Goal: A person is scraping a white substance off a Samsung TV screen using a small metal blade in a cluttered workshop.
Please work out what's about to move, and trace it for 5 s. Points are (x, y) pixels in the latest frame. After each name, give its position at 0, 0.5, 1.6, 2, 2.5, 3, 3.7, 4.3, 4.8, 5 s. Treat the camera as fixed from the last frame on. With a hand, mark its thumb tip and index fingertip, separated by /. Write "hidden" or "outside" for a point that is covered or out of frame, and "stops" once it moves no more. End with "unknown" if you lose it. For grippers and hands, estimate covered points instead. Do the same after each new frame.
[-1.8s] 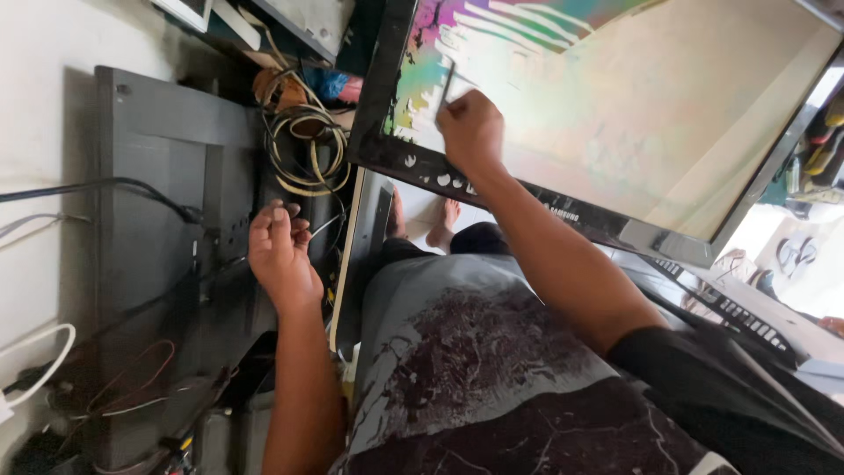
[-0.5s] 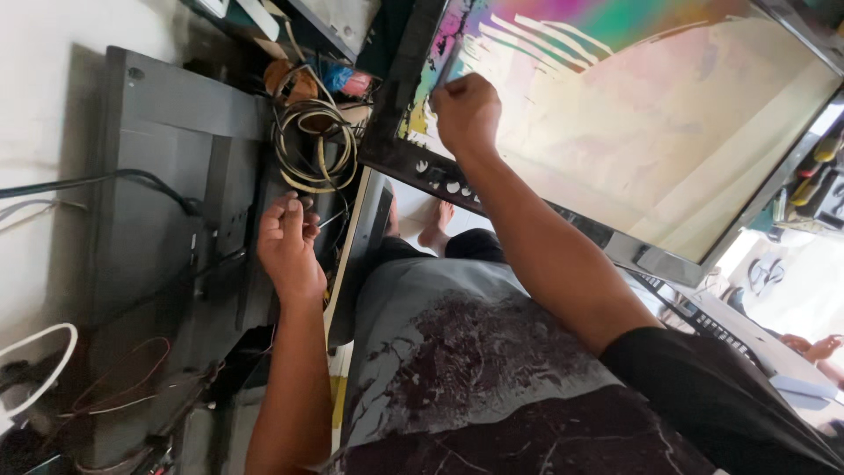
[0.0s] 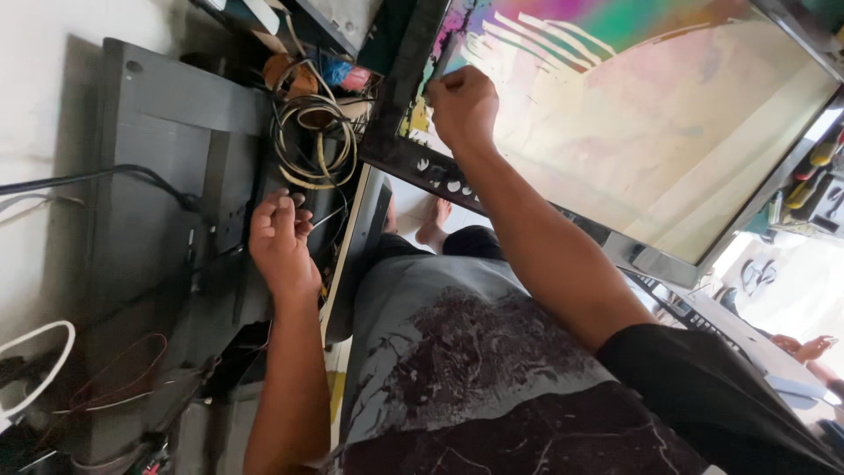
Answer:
small metal scraper blade: (439, 69) (449, 62) (507, 110) (505, 95) (496, 108) (539, 114) (486, 67) (469, 21) (480, 24) (503, 73)
right hand: (436, 94)/(440, 101) (445, 90)/(446, 95) (499, 140)/(501, 141) (504, 123)/(506, 125) (491, 137)/(494, 139) (533, 142)/(534, 143) (476, 96)/(482, 95) (459, 54)/(462, 56) (471, 49)/(467, 58) (493, 99)/(494, 105)

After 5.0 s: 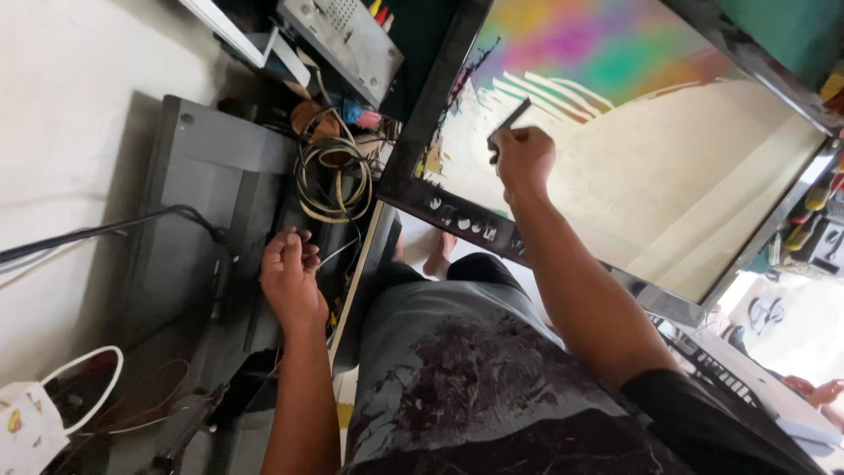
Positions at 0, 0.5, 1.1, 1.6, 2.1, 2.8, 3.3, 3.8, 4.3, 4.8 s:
small metal scraper blade: (509, 121) (508, 135) (469, 77) (465, 83) (469, 120) (455, 104) (455, 137) (465, 158) (469, 166) (449, 147)
left hand: (293, 247)/(295, 238) (302, 243)/(304, 236) (305, 243)/(305, 243) (306, 246)/(306, 241) (298, 250)/(300, 244) (303, 247)/(303, 246) (299, 254)/(300, 250) (304, 254)/(303, 250) (307, 251)/(306, 245) (303, 261)/(304, 255)
right hand: (499, 144)/(500, 149) (503, 157)/(502, 162) (464, 110)/(467, 110) (460, 113)/(462, 113) (468, 143)/(469, 149) (453, 134)/(453, 134) (453, 165)/(456, 166) (461, 187)/(465, 189) (462, 194)/(468, 195) (445, 174)/(452, 174)

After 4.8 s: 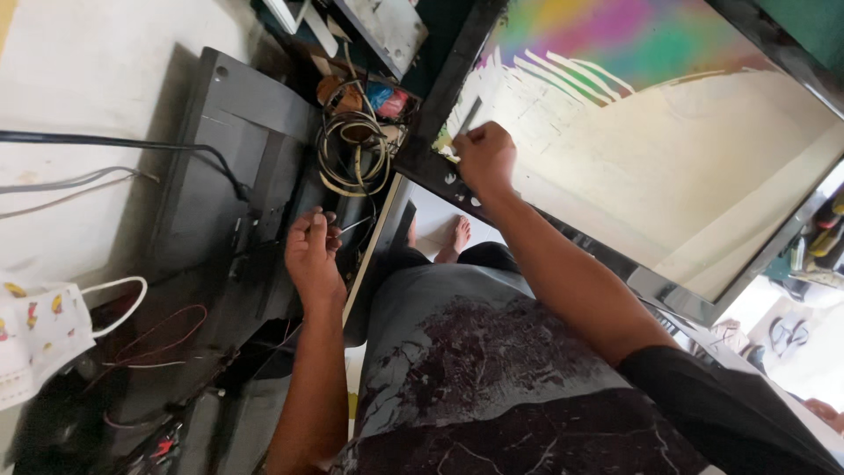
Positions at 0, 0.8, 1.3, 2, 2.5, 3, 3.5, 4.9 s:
small metal scraper blade: (467, 124) (480, 141) (464, 129) (485, 127) (617, 167) (674, 196) (594, 129) (694, 234)
left hand: (319, 225)/(320, 220) (320, 222)/(316, 226) (319, 222)/(321, 217) (319, 221)/(318, 221) (328, 214)/(324, 213) (353, 211)/(354, 205) (399, 211)/(389, 198) (715, 180)/(649, 156)
right hand: (462, 150)/(469, 152) (476, 170)/(483, 168) (459, 155)/(467, 155) (478, 154)/(485, 152) (601, 184)/(607, 187) (659, 210)/(655, 212) (588, 159)/(587, 156) (682, 273)/(686, 252)

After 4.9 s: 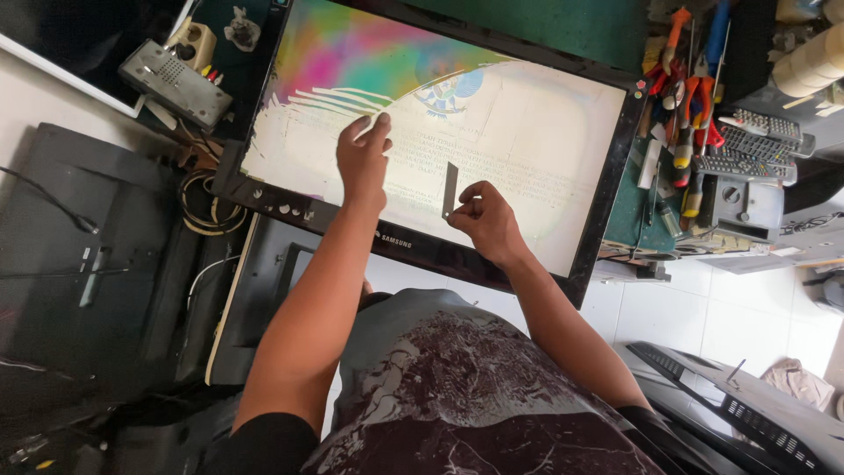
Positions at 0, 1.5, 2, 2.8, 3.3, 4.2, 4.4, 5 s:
small metal scraper blade: (450, 189) (433, 186) (395, 179) (336, 204) (301, 190) (280, 187) (307, 197) (283, 186)
left hand: (389, 123)/(367, 128) (212, 128)/(221, 130) (193, 118)/(200, 119) (198, 176)/(207, 178) (201, 224)/(208, 224) (206, 223)/(210, 222) (197, 216)/(206, 216) (207, 221)/(214, 219)
right hand: (454, 227)/(459, 210) (435, 176)/(434, 166) (393, 188)/(392, 178) (346, 212)/(333, 209) (304, 194)/(308, 196) (284, 189)/(283, 189) (315, 200)/(308, 203) (290, 189)/(287, 190)

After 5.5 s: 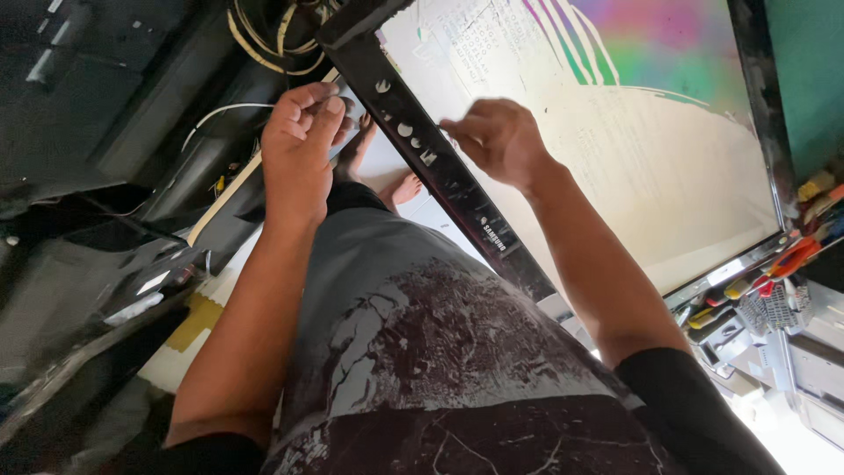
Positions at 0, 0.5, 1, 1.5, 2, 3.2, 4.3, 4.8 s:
small metal scraper blade: (446, 127) (467, 155) (463, 121) (461, 145) (463, 132) (495, 187) (461, 133) (520, 93)
left hand: (335, 111)/(333, 99) (342, 112)/(340, 97) (343, 123)/(341, 108) (338, 127)/(336, 118) (342, 134)/(340, 121) (338, 131)/(336, 119) (330, 141)/(326, 128) (300, 94)/(302, 88)
right hand: (451, 137)/(442, 137) (473, 169)/(464, 168) (467, 131)/(460, 131) (467, 157)/(457, 159) (463, 144)/(457, 145) (499, 201)/(492, 199) (464, 139)/(454, 140) (509, 84)/(511, 90)

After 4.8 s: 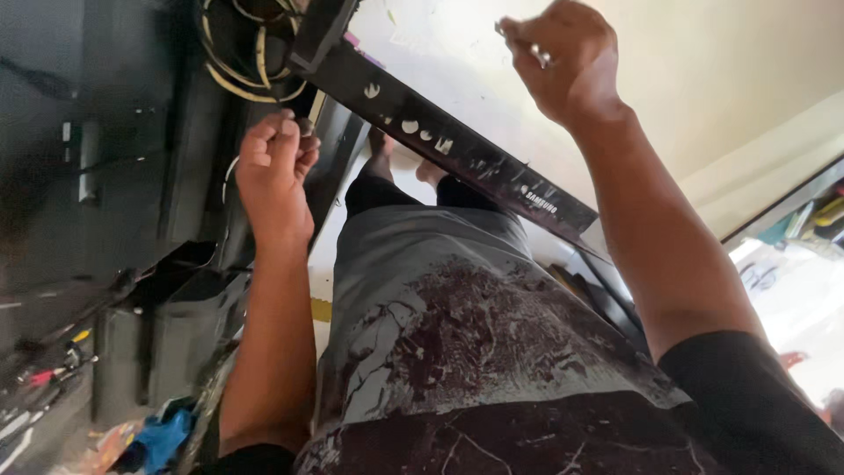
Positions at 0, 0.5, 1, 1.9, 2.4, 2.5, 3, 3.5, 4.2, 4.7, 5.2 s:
small metal scraper blade: (521, 42) (482, 102) (476, 105) (575, 19) (475, 14) outside (370, 24) (347, 33) (344, 48) (342, 38) (361, 58)
left hand: (289, 136)/(291, 125) (279, 99)/(275, 97) (240, 100)/(242, 89) (230, 122)/(235, 107) (225, 114)/(227, 105) (223, 118)/(226, 108) (217, 123)/(215, 119) (219, 127)/(217, 125) (219, 134)/(220, 123) (226, 144)/(227, 128) (229, 143)/(232, 130)
right hand: (505, 37)/(509, 42) (476, 102)/(466, 105) (474, 121)/(472, 121) (571, 24)/(569, 27) (478, 27)/(470, 25) outside (383, 44)/(370, 38) (363, 50)/(352, 49) (361, 65)/(357, 64) (359, 51)/(343, 51) (373, 72)/(362, 75)

